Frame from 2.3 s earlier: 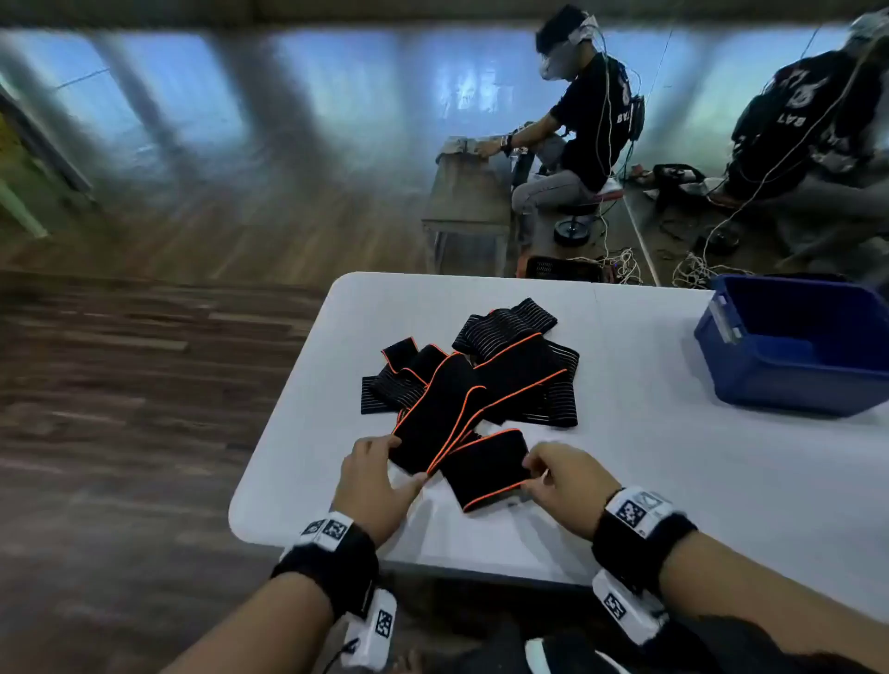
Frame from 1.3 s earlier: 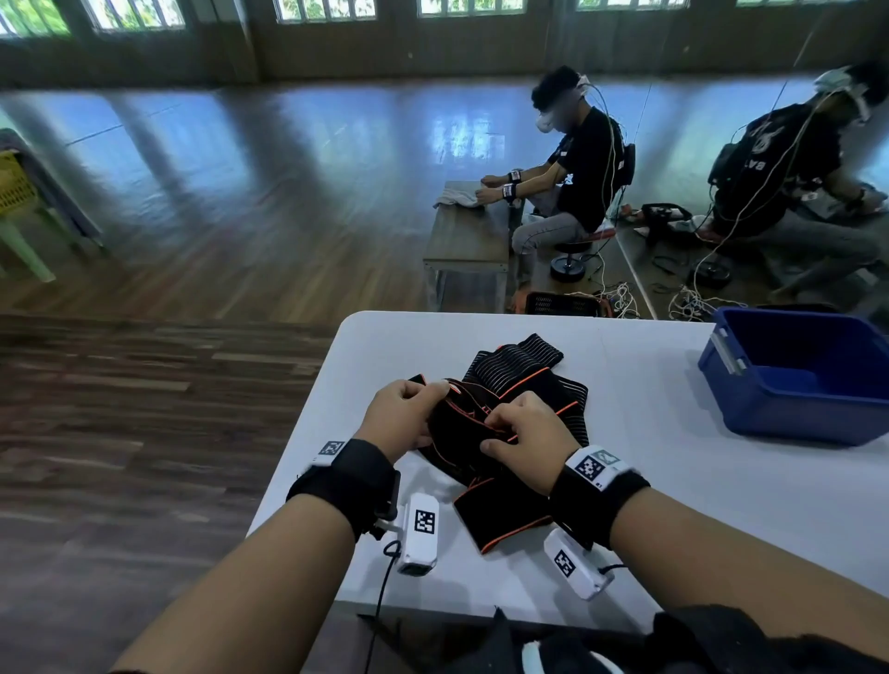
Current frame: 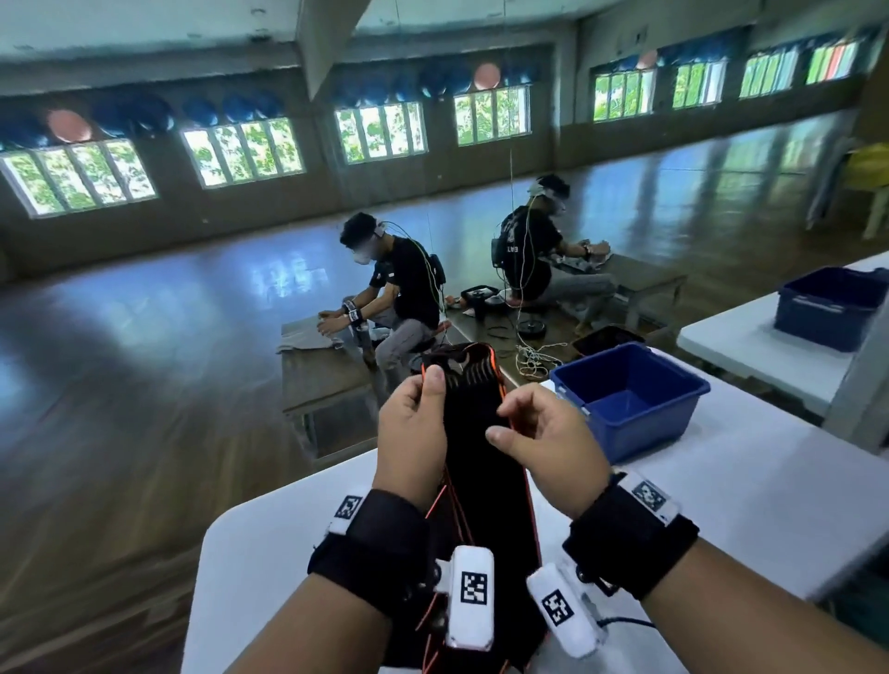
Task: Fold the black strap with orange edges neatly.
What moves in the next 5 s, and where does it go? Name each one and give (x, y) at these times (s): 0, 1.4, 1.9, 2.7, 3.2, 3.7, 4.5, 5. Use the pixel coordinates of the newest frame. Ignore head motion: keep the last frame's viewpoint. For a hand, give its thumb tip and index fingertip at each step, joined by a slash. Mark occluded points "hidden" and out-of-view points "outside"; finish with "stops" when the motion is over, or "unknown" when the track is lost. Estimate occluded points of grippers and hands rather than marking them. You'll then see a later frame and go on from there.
black strap with orange edges: (483, 479) (639, 424) (611, 442) (558, 496) (548, 499) (551, 497) (565, 514) (562, 513)
left hand: (436, 368)/(452, 398) (599, 395)/(583, 362) (553, 390)/(548, 370) (502, 435)/(504, 417) (519, 478)/(523, 460) (586, 605)/(575, 565) (586, 582)/(569, 577) (586, 582)/(579, 572)
right hand: (489, 431)/(500, 416) (639, 388)/(636, 370) (626, 442)/(610, 414) (614, 556)/(603, 538) (625, 583)/(596, 543) (633, 571)/(598, 556) (622, 573)/(626, 562) (617, 568)/(609, 560)

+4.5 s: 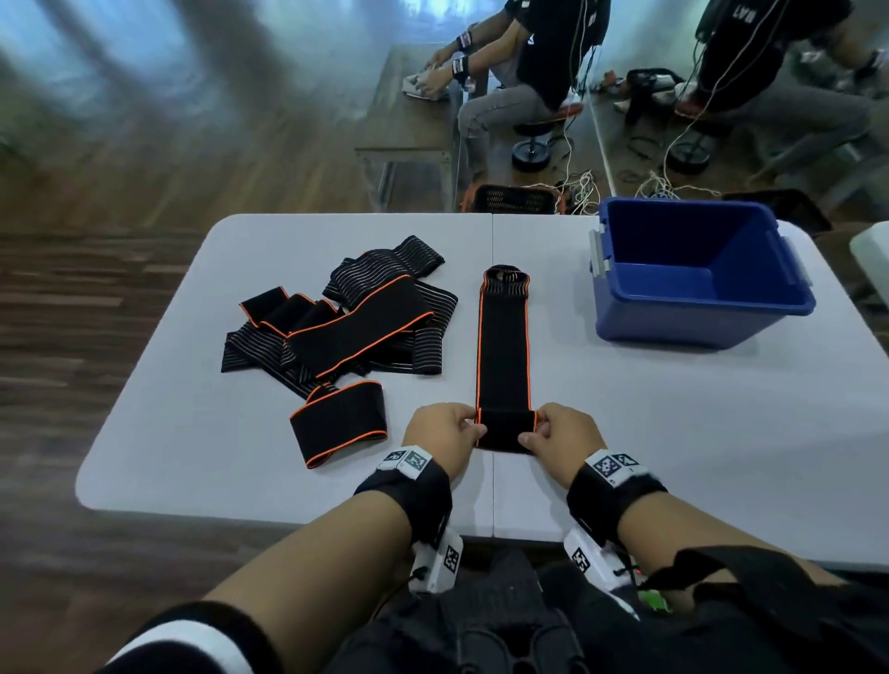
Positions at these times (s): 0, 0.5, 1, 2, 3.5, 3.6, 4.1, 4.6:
black strap with orange edges: (504, 359) (503, 357) (505, 349) (496, 344) (503, 352) (502, 355) (509, 359) (511, 379)
left hand: (480, 422)/(474, 410) (483, 421)/(486, 411) (481, 423)/(488, 398) (482, 392)/(484, 384) (488, 386)/(482, 362) (494, 407)/(484, 368) (486, 386)/(477, 350) (493, 378)/(493, 371)
right hand: (523, 434)/(535, 428) (520, 428)/(520, 417) (526, 420)/(517, 406) (516, 419)/(520, 389) (513, 379)/(519, 364) (508, 403)/(521, 368) (536, 382)/(529, 381) (539, 380)/(539, 370)

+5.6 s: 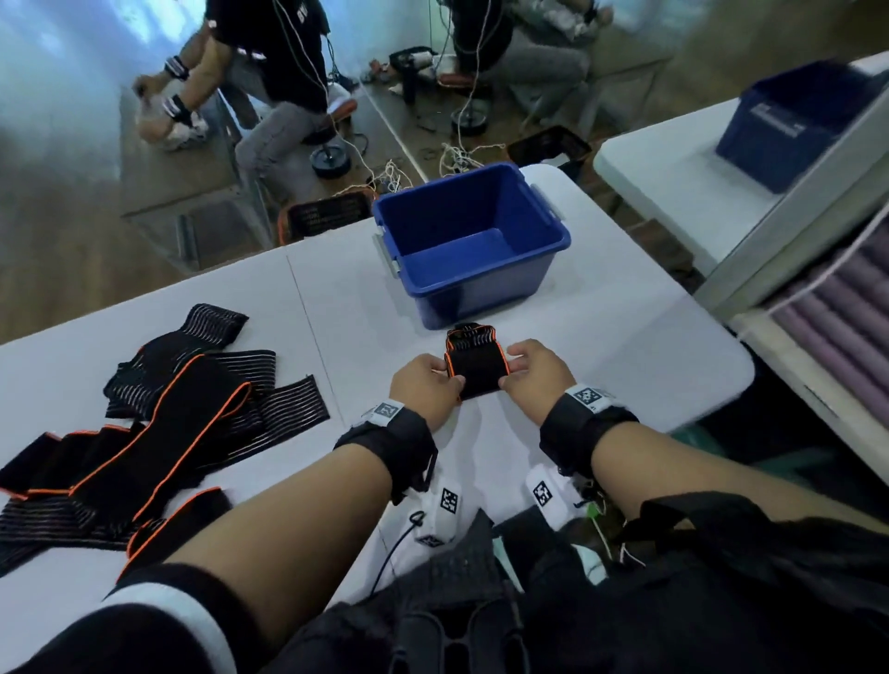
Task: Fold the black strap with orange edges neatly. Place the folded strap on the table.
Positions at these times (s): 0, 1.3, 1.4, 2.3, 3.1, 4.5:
black strap with orange edges: (476, 363) (452, 387) stops
black strap with orange edges: (178, 525) (188, 551) (193, 549) (185, 539) (263, 522) (297, 461)
black strap with orange edges: (160, 442) (160, 442) (160, 442) (160, 442) (160, 442) (101, 444)
left hand: (459, 377)/(447, 372) (176, 621)/(130, 552) (170, 610)/(136, 550) (95, 581)/(98, 545) (155, 535)/(162, 523) (34, 408)/(41, 408)
right hand: (503, 381)/(506, 354) (244, 512)/(243, 503) (225, 518)/(224, 508) (179, 512)/(145, 505) (212, 474)/(215, 449) (271, 388)/(239, 361)

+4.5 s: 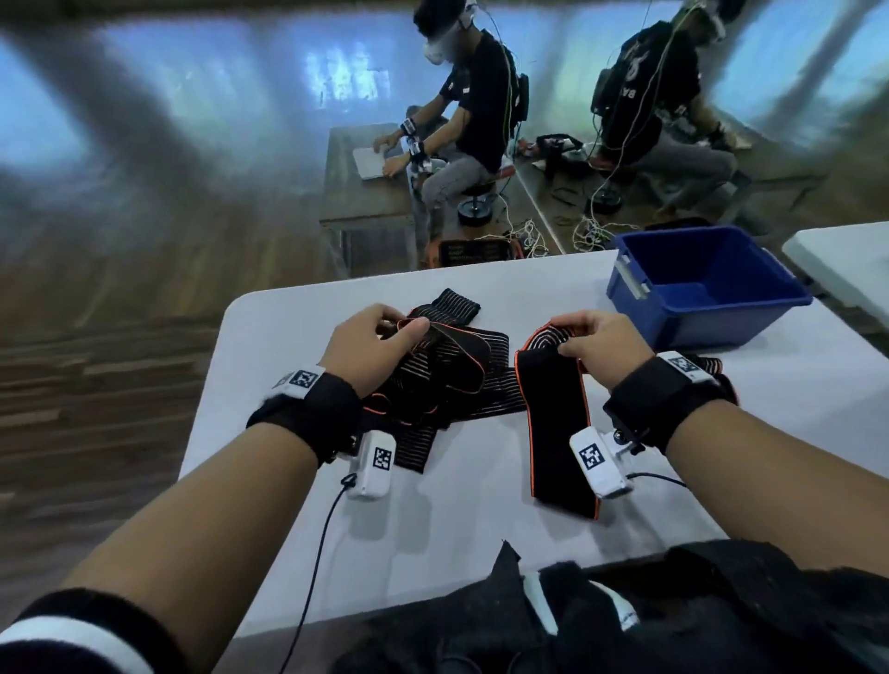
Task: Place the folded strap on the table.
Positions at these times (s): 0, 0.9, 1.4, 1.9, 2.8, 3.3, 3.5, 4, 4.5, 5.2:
black strap with orange edges: (558, 424) (502, 442) (522, 460) (532, 469) (608, 328) (667, 313) (669, 313) (697, 319) (712, 323) (709, 309)
black strap with orange edges: (442, 361) (407, 427) (407, 434) (413, 432) (527, 336) (620, 322) (633, 321) (669, 323) (682, 327) (676, 314)
left hand: (422, 320)/(408, 324) (382, 412)/(373, 401) (356, 530)/(338, 479) (356, 515)/(348, 513) (523, 265)/(543, 244) (659, 224)/(641, 178) (646, 216)/(656, 183) (660, 211)/(673, 173) (699, 203)/(702, 161) (681, 184)/(694, 160)
right hand: (562, 355)/(547, 326) (467, 385)/(462, 375) (489, 411)/(484, 404) (495, 404)/(498, 381) (607, 219)/(603, 220) (658, 191)/(667, 174) (679, 184)/(673, 183) (716, 204)/(721, 190) (741, 193)/(742, 178) (685, 271)/(710, 250)

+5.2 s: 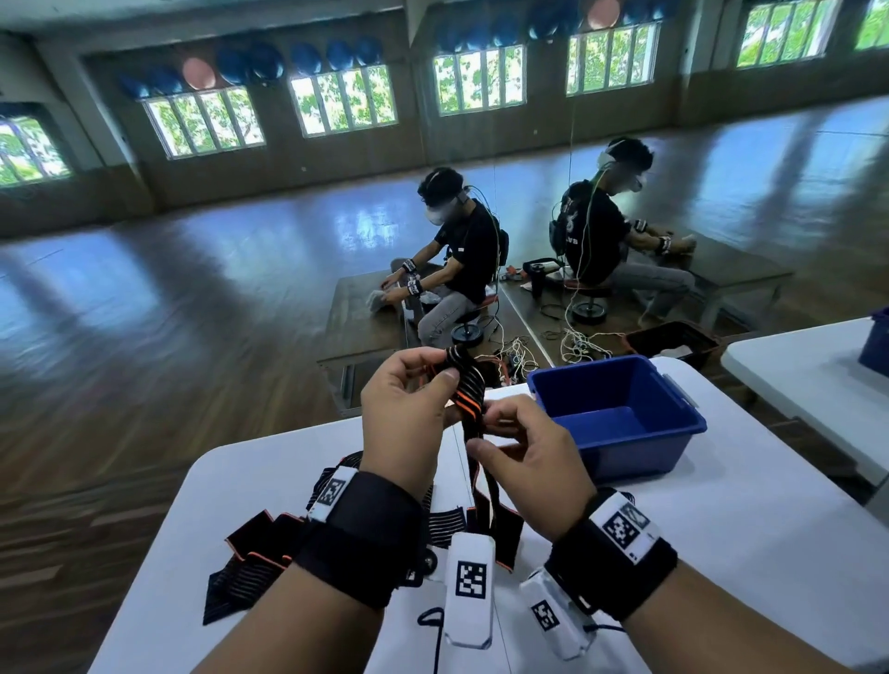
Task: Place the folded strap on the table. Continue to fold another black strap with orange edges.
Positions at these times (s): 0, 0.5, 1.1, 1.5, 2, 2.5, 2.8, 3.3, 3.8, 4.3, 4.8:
black strap with orange edges: (486, 479) (513, 484) (561, 460) (528, 455) (509, 504) (485, 532) (448, 537) (480, 536) (477, 530) (489, 547) (483, 538)
black strap with orange edges: (478, 479) (513, 484) (561, 460) (528, 455) (509, 504) (485, 532) (448, 537) (480, 536) (477, 530) (489, 547) (483, 538)
left hand: (451, 376)/(447, 361) (458, 412)/(451, 404) (548, 453)/(540, 420) (503, 429)/(492, 383) (478, 451)/(477, 418) (455, 489)/(454, 461) (418, 497)/(418, 467) (455, 489)/(455, 456) (444, 614)/(477, 586) outside/(486, 635) (486, 648)/(478, 668)
right hand: (473, 443)/(485, 425) (519, 408)/(524, 391) (557, 394)/(555, 381) (539, 487)/(530, 465) (542, 591)/(530, 547) (516, 596)/(518, 572) (479, 601)/(478, 572) (508, 618)/(508, 587) (495, 607)/(504, 590) outside/(511, 632) (524, 631)/(514, 621)

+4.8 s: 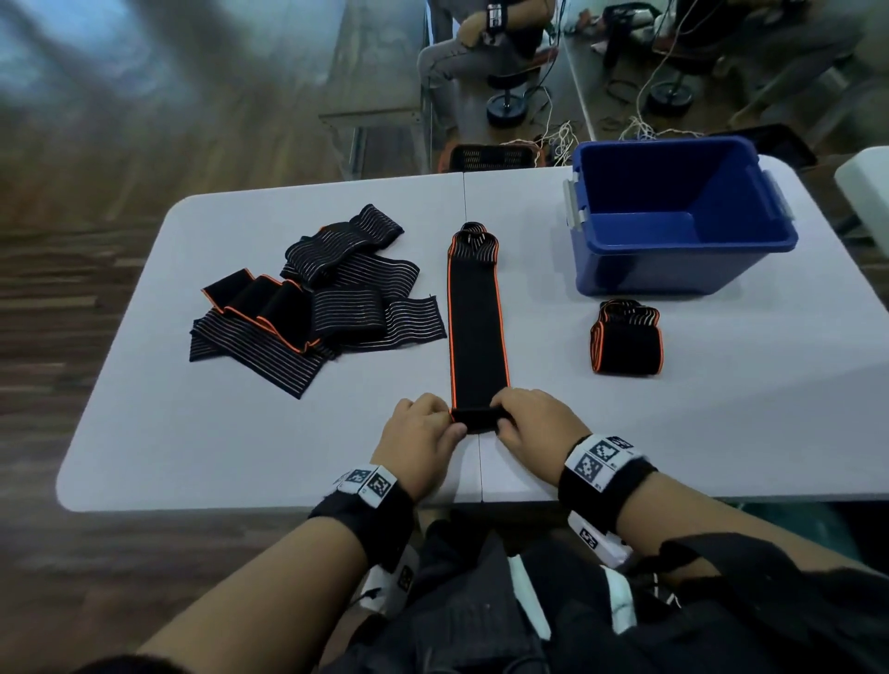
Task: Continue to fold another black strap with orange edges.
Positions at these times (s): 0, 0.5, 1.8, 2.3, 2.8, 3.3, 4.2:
left hand: (460, 424)/(450, 436) (464, 404)/(443, 422) (459, 240)/(458, 229) (473, 222)/(475, 219) (464, 195)/(466, 200) (463, 195)/(468, 203) (454, 378)/(459, 373)
right hand: (501, 417)/(492, 407) (502, 401)/(495, 374) (480, 391)/(477, 367) (482, 393)/(496, 368) (502, 388)/(502, 368) (497, 385)/(495, 361) (511, 381)/(510, 366)

